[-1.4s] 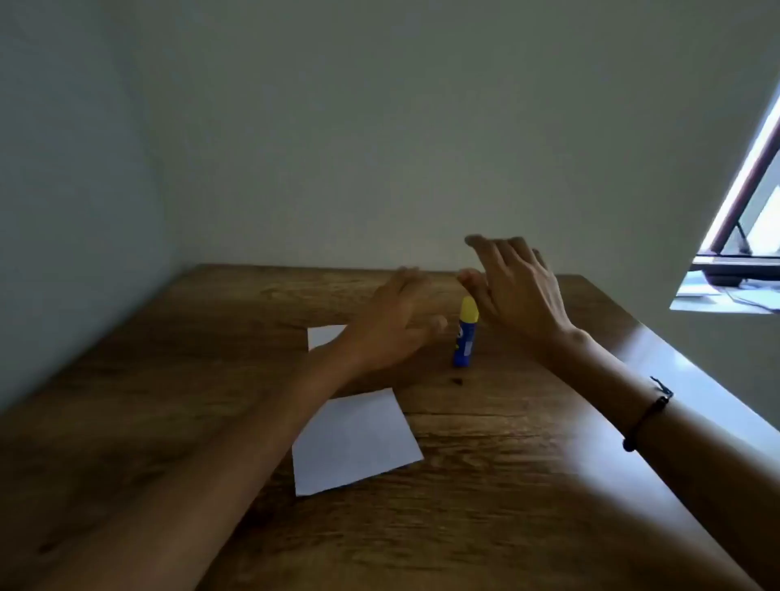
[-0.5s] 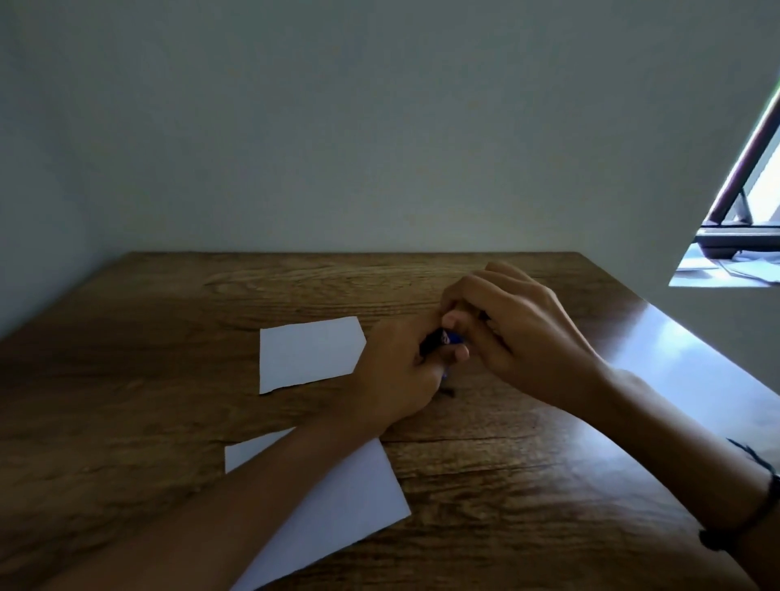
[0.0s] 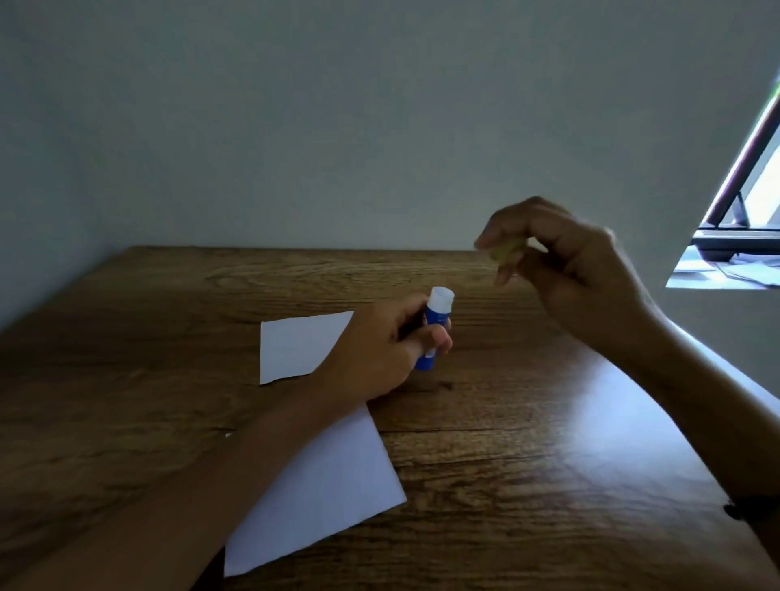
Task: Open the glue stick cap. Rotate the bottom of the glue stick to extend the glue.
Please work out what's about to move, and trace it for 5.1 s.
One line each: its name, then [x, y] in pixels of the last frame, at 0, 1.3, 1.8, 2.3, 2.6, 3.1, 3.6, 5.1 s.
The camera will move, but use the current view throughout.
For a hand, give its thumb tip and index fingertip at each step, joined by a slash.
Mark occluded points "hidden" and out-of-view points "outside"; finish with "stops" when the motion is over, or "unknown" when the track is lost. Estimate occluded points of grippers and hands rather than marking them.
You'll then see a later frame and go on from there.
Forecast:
blue glue stick: [434, 327] [407, 305] [411, 307] stops
left hand: [446, 326]/[455, 322] [412, 287]/[410, 288] [422, 297]/[422, 292] [419, 290]/[421, 285] [426, 294]/[431, 284] [422, 295]/[426, 284] [422, 294]/[426, 282] [423, 300]/[425, 285]
right hand: [511, 257]/[473, 245] [421, 343]/[419, 314] [441, 309]/[412, 319] [439, 311]/[411, 334] [426, 319]/[406, 320] [437, 318]/[413, 320] [444, 300]/[409, 325] [438, 314]/[410, 317]

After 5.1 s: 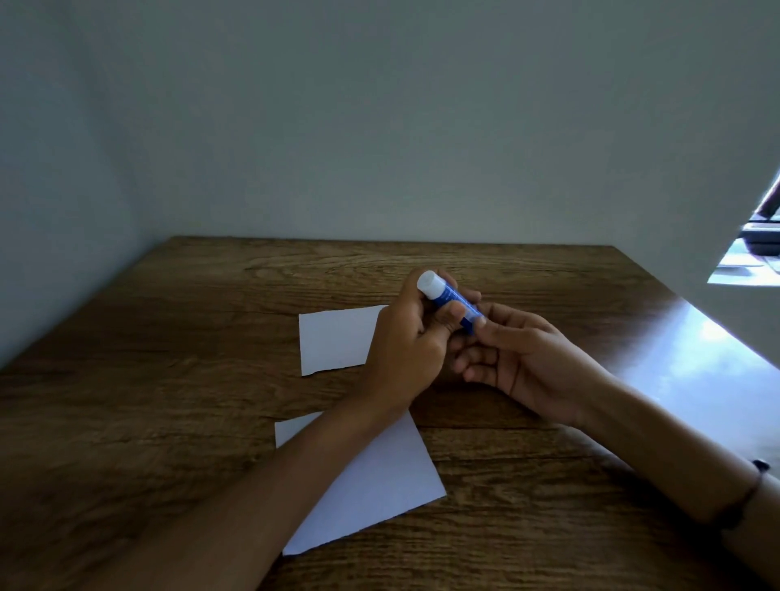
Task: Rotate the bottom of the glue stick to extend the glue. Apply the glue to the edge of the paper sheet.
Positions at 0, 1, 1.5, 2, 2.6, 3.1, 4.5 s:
blue glue stick: [452, 302] [449, 300] [449, 300] [445, 288] [434, 268] [388, 276] [381, 282]
left hand: [462, 300]/[465, 286] [460, 294]/[464, 283] [460, 295]/[464, 284] [468, 284]/[463, 275] [375, 326]/[377, 296] [390, 347]/[378, 322] [391, 354]/[378, 326]
right hand: [477, 315]/[447, 315] [478, 313]/[447, 314] [477, 309]/[442, 326] [465, 279]/[430, 276] [436, 254]/[432, 260] [379, 267]/[382, 265] [368, 278]/[375, 270]

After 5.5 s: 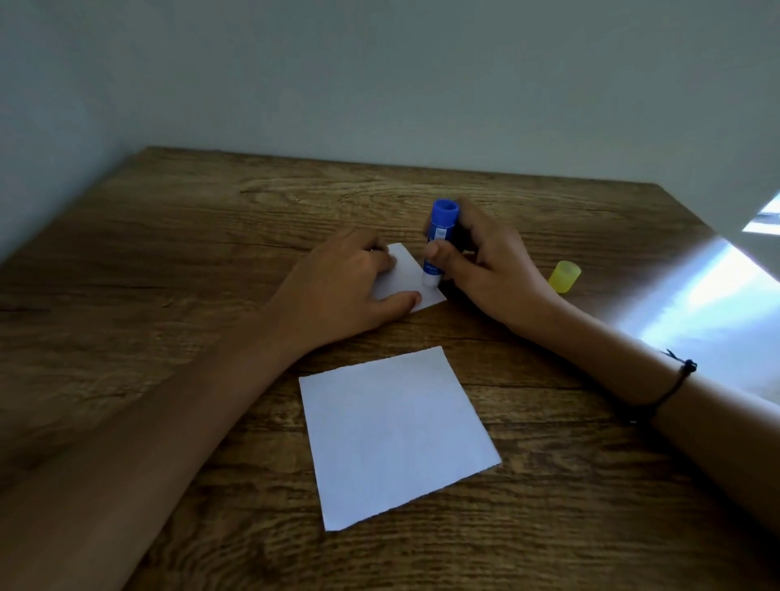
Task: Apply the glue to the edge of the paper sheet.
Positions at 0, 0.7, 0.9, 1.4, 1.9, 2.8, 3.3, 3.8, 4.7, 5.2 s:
blue glue stick: [439, 242] [497, 235] [495, 235] [455, 219] [413, 216] [423, 233] [457, 279] [493, 269] [458, 220] [431, 218]
white square paper sheet: [385, 281] [386, 304] [382, 300] [395, 304] [388, 305] [388, 305] [388, 305] [387, 300] [399, 306] [399, 302]
left hand: [421, 294]/[398, 256] [386, 271]/[413, 263] [395, 305]/[422, 277] [433, 303]/[392, 258] [431, 322]/[398, 259] [429, 321]/[395, 259] [429, 326]/[394, 255] [413, 263]/[381, 223] [443, 284]/[415, 247] [438, 305]/[416, 258]
right hand: [423, 237]/[430, 226] [489, 222]/[487, 219] [489, 220]/[486, 218] [447, 205]/[447, 202] [399, 208]/[407, 194] [407, 228]/[416, 218] [442, 280]/[450, 263] [483, 259]/[482, 257] [448, 205]/[454, 203] [419, 208]/[428, 201]

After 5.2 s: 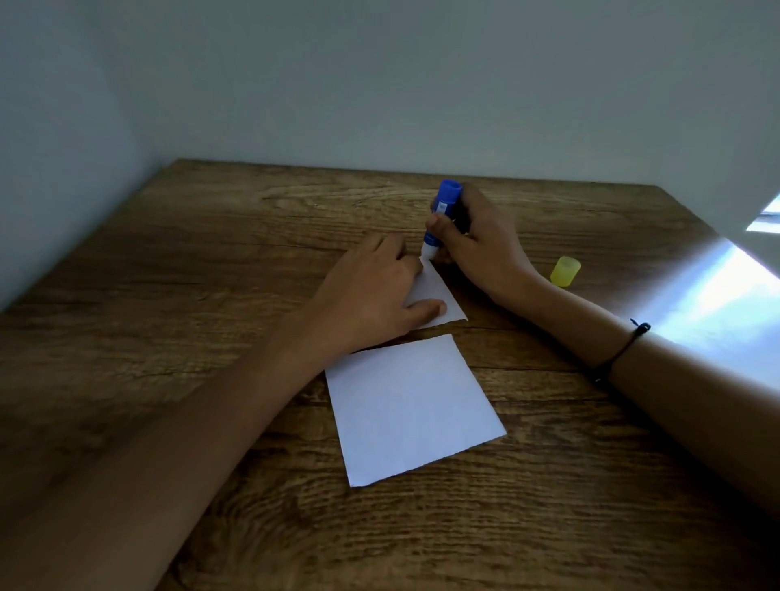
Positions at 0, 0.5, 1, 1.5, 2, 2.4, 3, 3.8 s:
blue glue stick: [440, 219] [435, 221] [439, 231] [462, 259] [487, 276] [488, 253] [476, 229] [459, 214]
white square paper sheet: [409, 405] [409, 405] [409, 405] [409, 405] [409, 405] [409, 405] [445, 400] [443, 411]
left hand: [447, 298]/[427, 256] [448, 299]/[425, 257] [449, 306]/[424, 268] [449, 308]/[424, 263] [446, 308]/[424, 264] [403, 273]/[440, 271] [445, 286]/[417, 262] [462, 333]/[403, 272]
right hand: [429, 210]/[437, 203] [421, 216]/[429, 203] [426, 229]/[435, 219] [447, 256]/[455, 247] [472, 272]/[477, 261] [478, 244]/[481, 239] [468, 221]/[473, 217] [455, 200]/[454, 205]

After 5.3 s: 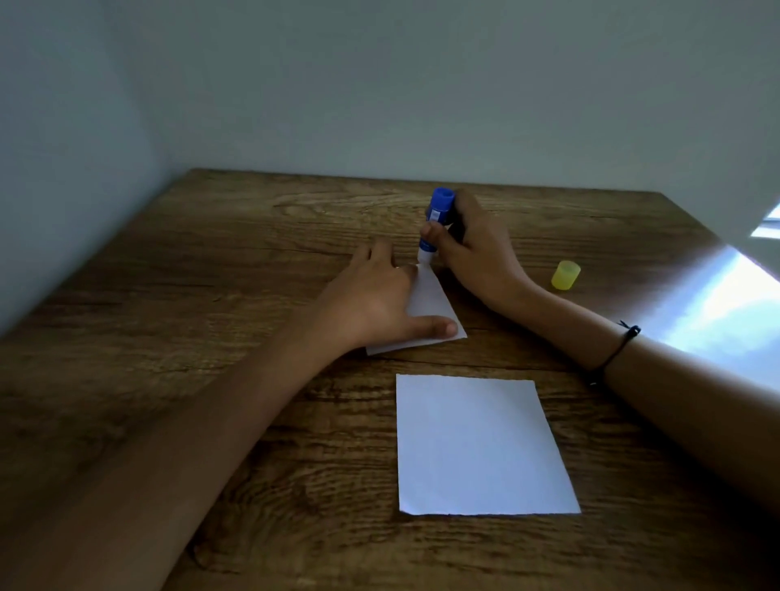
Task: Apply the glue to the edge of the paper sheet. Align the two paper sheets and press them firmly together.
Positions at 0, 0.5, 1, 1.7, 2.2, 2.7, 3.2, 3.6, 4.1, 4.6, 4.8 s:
blue glue stick: [435, 225] [430, 230] [438, 240] [457, 273] [476, 296] [509, 275] [539, 259] [562, 237] [500, 284] [566, 276] [569, 275]
white square paper sheet: [412, 306] [412, 306] [412, 306] [412, 306] [412, 306] [416, 316] [432, 314] [454, 313] [496, 327] stops
left hand: [456, 324]/[419, 266] [444, 312]/[419, 264] [440, 317]/[417, 270] [442, 319]/[415, 263] [441, 321]/[411, 272] [436, 290]/[451, 262] [448, 310]/[444, 276] [456, 297]/[432, 282] [463, 313]/[465, 286] [470, 312]/[461, 290] [469, 311]/[459, 288]
right hand: [423, 218]/[432, 210] [416, 224]/[428, 214] [424, 236]/[435, 229] [442, 271]/[454, 259] [457, 296]/[468, 284] [492, 263]/[497, 260] [522, 268]/[547, 250] [568, 225]/[560, 225] [487, 282]/[482, 275] [534, 276]/[556, 264] [535, 274]/[556, 261]

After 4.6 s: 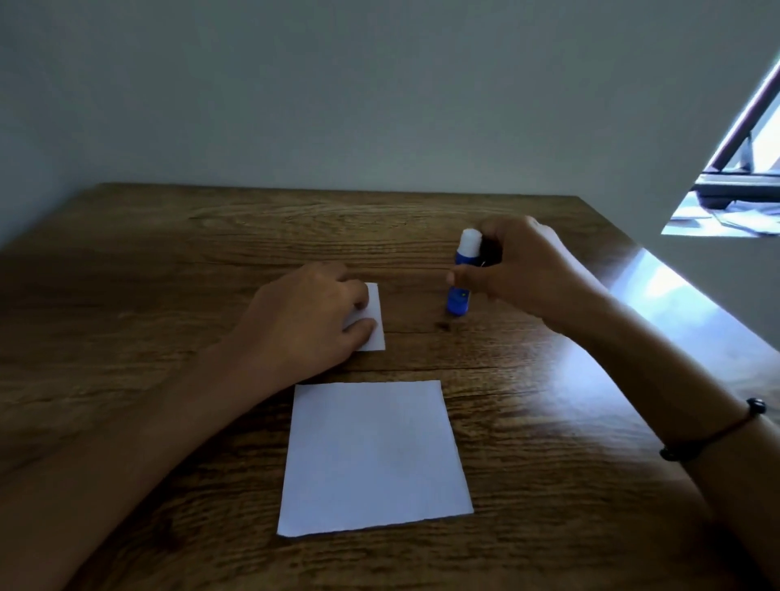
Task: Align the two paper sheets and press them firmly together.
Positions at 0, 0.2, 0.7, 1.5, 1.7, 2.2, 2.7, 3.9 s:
white square paper sheet: [363, 317] [363, 317] [363, 317] [324, 339] [319, 356] [307, 380] [272, 417] [272, 417]
white square paper sheet: [373, 455] [373, 455] [373, 455] [375, 448] [385, 458] [407, 354] [358, 371] [365, 382]
left hand: [381, 314]/[375, 293] [379, 314]/[373, 291] [372, 297]/[366, 272] [362, 329]/[361, 322] [370, 328]/[375, 333] [312, 339]/[349, 314] [315, 300]/[327, 323] [289, 341]/[328, 320]
right hand: [440, 275]/[463, 262] [442, 273]/[464, 259] [457, 217]/[474, 185] [386, 428]/[402, 392] [400, 397]/[406, 391] [413, 303]/[392, 275] [375, 289]/[371, 280] [397, 323]/[387, 345]

